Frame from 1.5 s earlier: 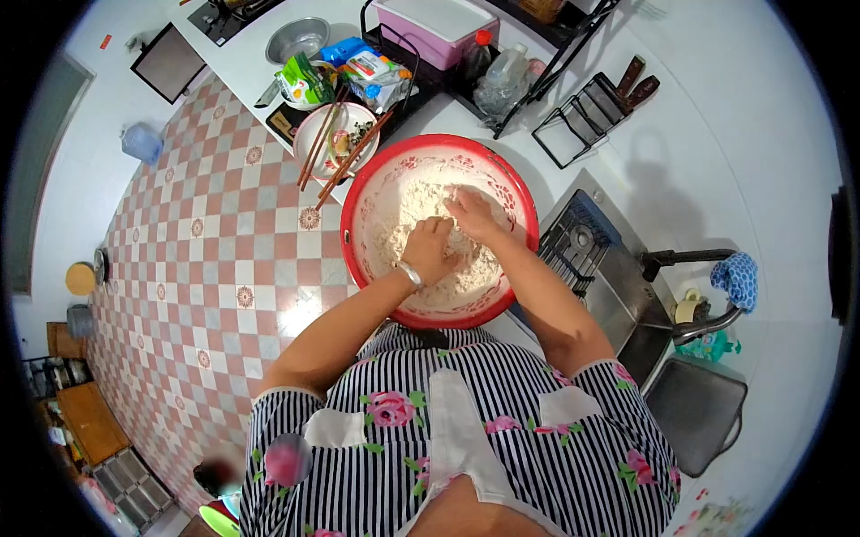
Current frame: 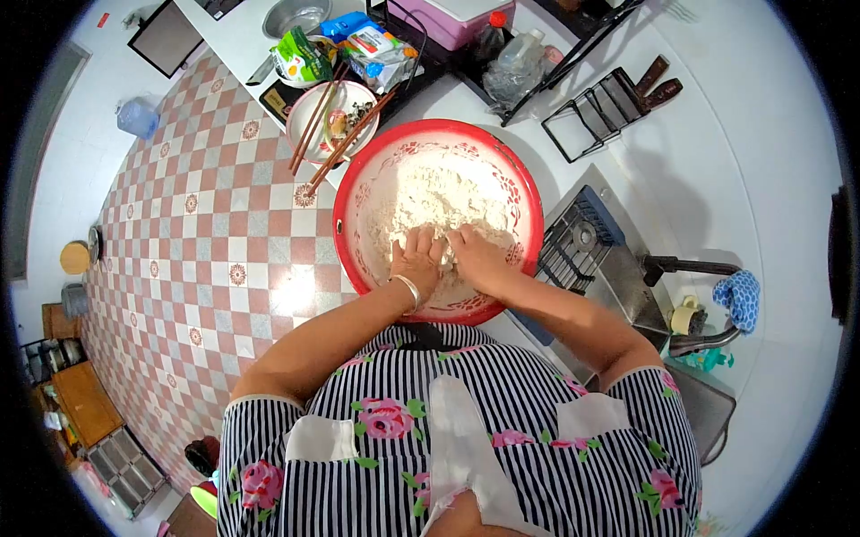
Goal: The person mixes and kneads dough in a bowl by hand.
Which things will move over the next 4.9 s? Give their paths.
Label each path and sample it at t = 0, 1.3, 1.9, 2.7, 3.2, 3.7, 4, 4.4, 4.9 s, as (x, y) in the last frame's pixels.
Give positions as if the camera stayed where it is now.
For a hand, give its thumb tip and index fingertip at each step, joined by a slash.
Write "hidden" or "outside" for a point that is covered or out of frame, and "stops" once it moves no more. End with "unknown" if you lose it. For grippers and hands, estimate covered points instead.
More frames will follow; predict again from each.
left hand: (436, 271)/(435, 238) (435, 258)/(419, 237) (426, 229)/(412, 226) (440, 280)/(444, 237) (443, 235)/(441, 195) (433, 268)/(424, 262) (433, 266)/(432, 261) (431, 240)/(411, 233) (421, 190)/(401, 177)
right hand: (457, 259)/(453, 241) (452, 253)/(460, 240) (449, 217)/(456, 203) (462, 263)/(459, 239) (463, 223)/(461, 206) (447, 273)/(460, 247) (458, 249)/(463, 245) (438, 228)/(448, 218) (466, 225)/(473, 204)

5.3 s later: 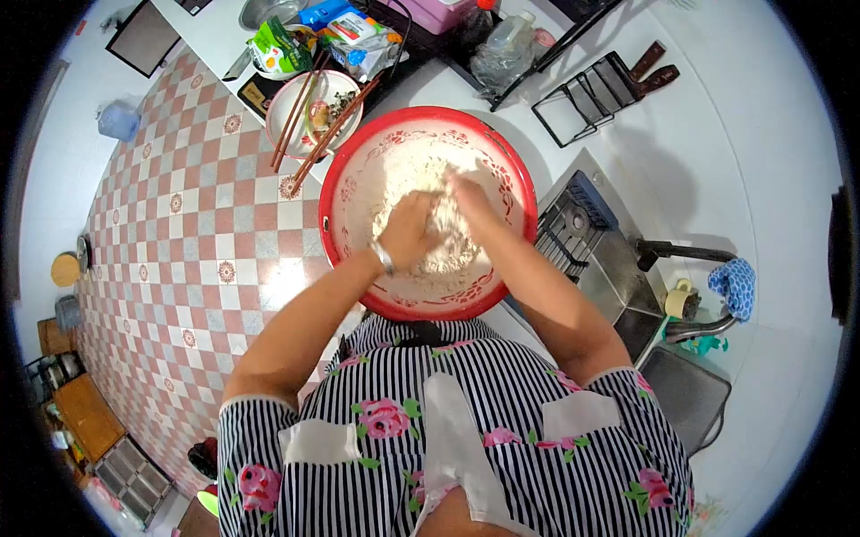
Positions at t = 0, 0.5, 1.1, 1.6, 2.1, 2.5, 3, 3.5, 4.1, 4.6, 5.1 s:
pale flour dough: (430, 211) (421, 198) (425, 217) (423, 203) (423, 215) (433, 209) (441, 208) (433, 207) (427, 193) (421, 209) (426, 199)
left hand: (440, 237)/(440, 192) (414, 201)/(412, 175) (427, 205)/(418, 201) (412, 228)/(417, 196) (412, 219)/(405, 181) (412, 219)/(387, 193) (391, 180)/(371, 181) (434, 173)/(430, 177) (412, 207)/(409, 178) (417, 169)/(417, 166) (421, 248)/(415, 209)
right hand: (444, 172)/(442, 183) (424, 178)/(432, 168) (453, 193)/(445, 181) (434, 192)/(436, 191) (420, 230)/(418, 215) (446, 267)/(431, 264) (487, 211)/(503, 190) (456, 162)/(449, 164) (420, 179)/(428, 167) (419, 206)/(430, 172) (421, 223)/(434, 203)

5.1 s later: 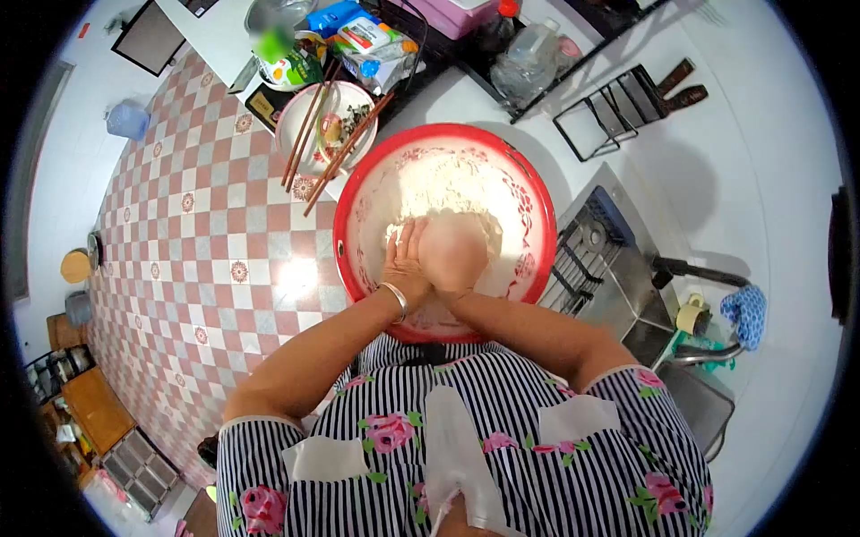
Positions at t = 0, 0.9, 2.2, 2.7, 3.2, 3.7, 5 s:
left hand: (437, 269)/(432, 229) (437, 276)/(424, 231) (420, 225)/(395, 187) (419, 222)/(389, 195) (421, 225)/(389, 208) (419, 170)/(418, 171) (441, 270)/(425, 226)
right hand: (438, 243)/(451, 222) (432, 258)/(435, 250) (404, 299)/(392, 282) (479, 232)/(473, 229) (497, 232)/(490, 218) (485, 178)/(476, 179) (461, 190)/(446, 196)

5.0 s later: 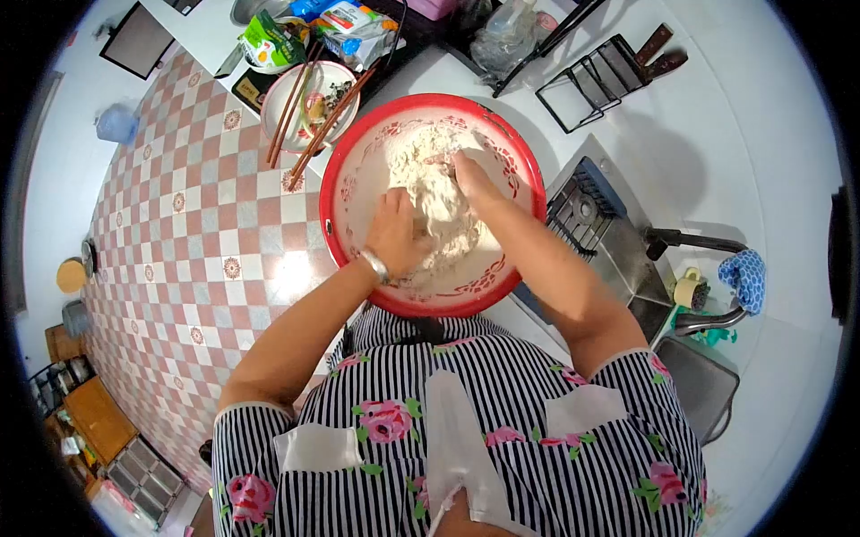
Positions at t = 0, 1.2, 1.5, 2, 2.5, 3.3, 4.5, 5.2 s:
pale flour dough: (433, 199) (428, 195) (427, 194) (430, 191) (432, 203) (435, 181) (426, 197) (428, 192)
left hand: (427, 238)/(409, 194) (434, 263)/(419, 216) (422, 242)/(418, 222) (417, 202)/(410, 189) (414, 214)/(410, 188) (397, 131)/(414, 142) (417, 193)/(400, 168) (411, 211)/(408, 181)
right hand: (445, 159)/(430, 166) (434, 189)/(432, 202) (431, 229)/(437, 227) (427, 175)/(432, 175) (416, 268)/(399, 247) (458, 135)/(456, 145) (415, 150)/(425, 148) (428, 179)/(433, 177)

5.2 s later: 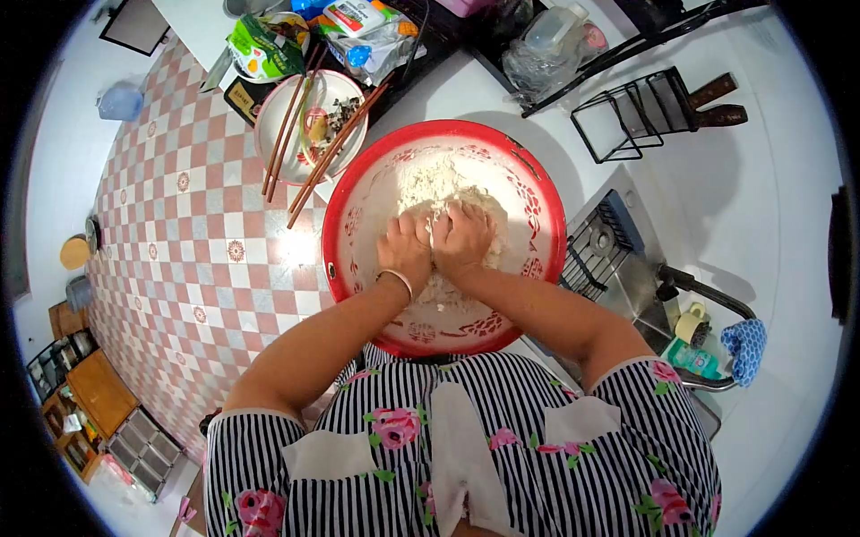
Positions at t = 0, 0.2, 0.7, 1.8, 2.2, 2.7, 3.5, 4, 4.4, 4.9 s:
pale flour dough: (441, 228) (437, 233) (443, 237) (450, 229) (458, 223) (445, 237) (444, 238) (441, 227) (438, 231) (442, 242)
left hand: (421, 245)/(420, 211) (416, 221)/(412, 196) (434, 304)/(424, 265) (433, 241)/(415, 232) (431, 162)/(439, 174) (448, 285)/(443, 248) (447, 219)/(434, 188) (441, 276)/(439, 237) (439, 230)/(433, 192) (445, 291)/(431, 257)
right hand: (441, 218)/(448, 213) (441, 192)/(446, 190) (455, 266)/(461, 262) (496, 244)/(513, 226) (509, 175)/(492, 171) (464, 260)/(468, 240) (460, 203)/(464, 198) (448, 243)/(453, 235) (442, 191)/(447, 186) (456, 259)/(463, 255)

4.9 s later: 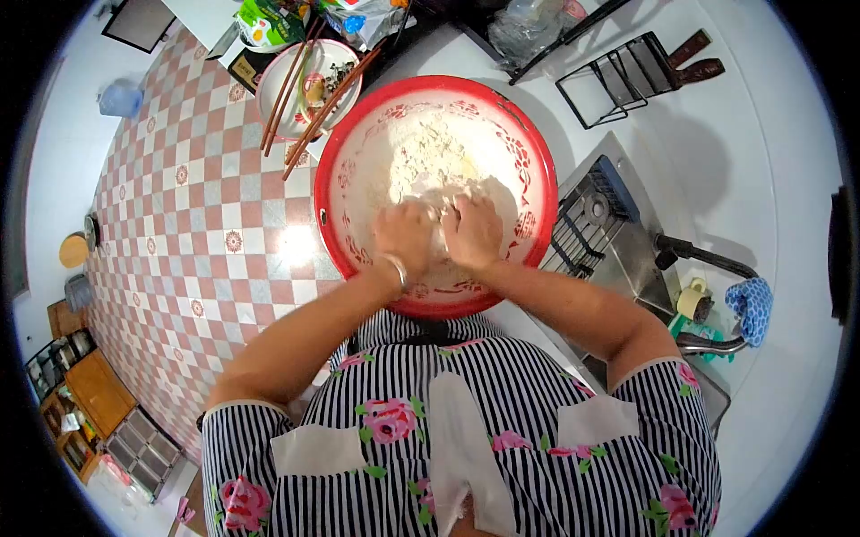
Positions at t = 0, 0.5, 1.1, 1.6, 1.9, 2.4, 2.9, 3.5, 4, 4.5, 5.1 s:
left hand: (438, 244)/(424, 211) (428, 187)/(428, 156) (435, 261)/(420, 219) (424, 191)/(417, 174) (435, 182)/(418, 160) (407, 192)/(381, 182) (431, 143)/(425, 139) (423, 197)/(424, 158) (432, 183)/(417, 158) (422, 210)/(418, 173) (440, 199)/(418, 166)
right hand: (449, 211)/(455, 209) (441, 162)/(449, 160) (445, 226)/(457, 218) (436, 156)/(445, 157) (440, 144)/(448, 142) (471, 152)/(484, 129) (468, 123)/(447, 130) (442, 165)/(447, 160) (447, 129)/(447, 135) (435, 179)/(445, 172) (436, 139)/(440, 147)

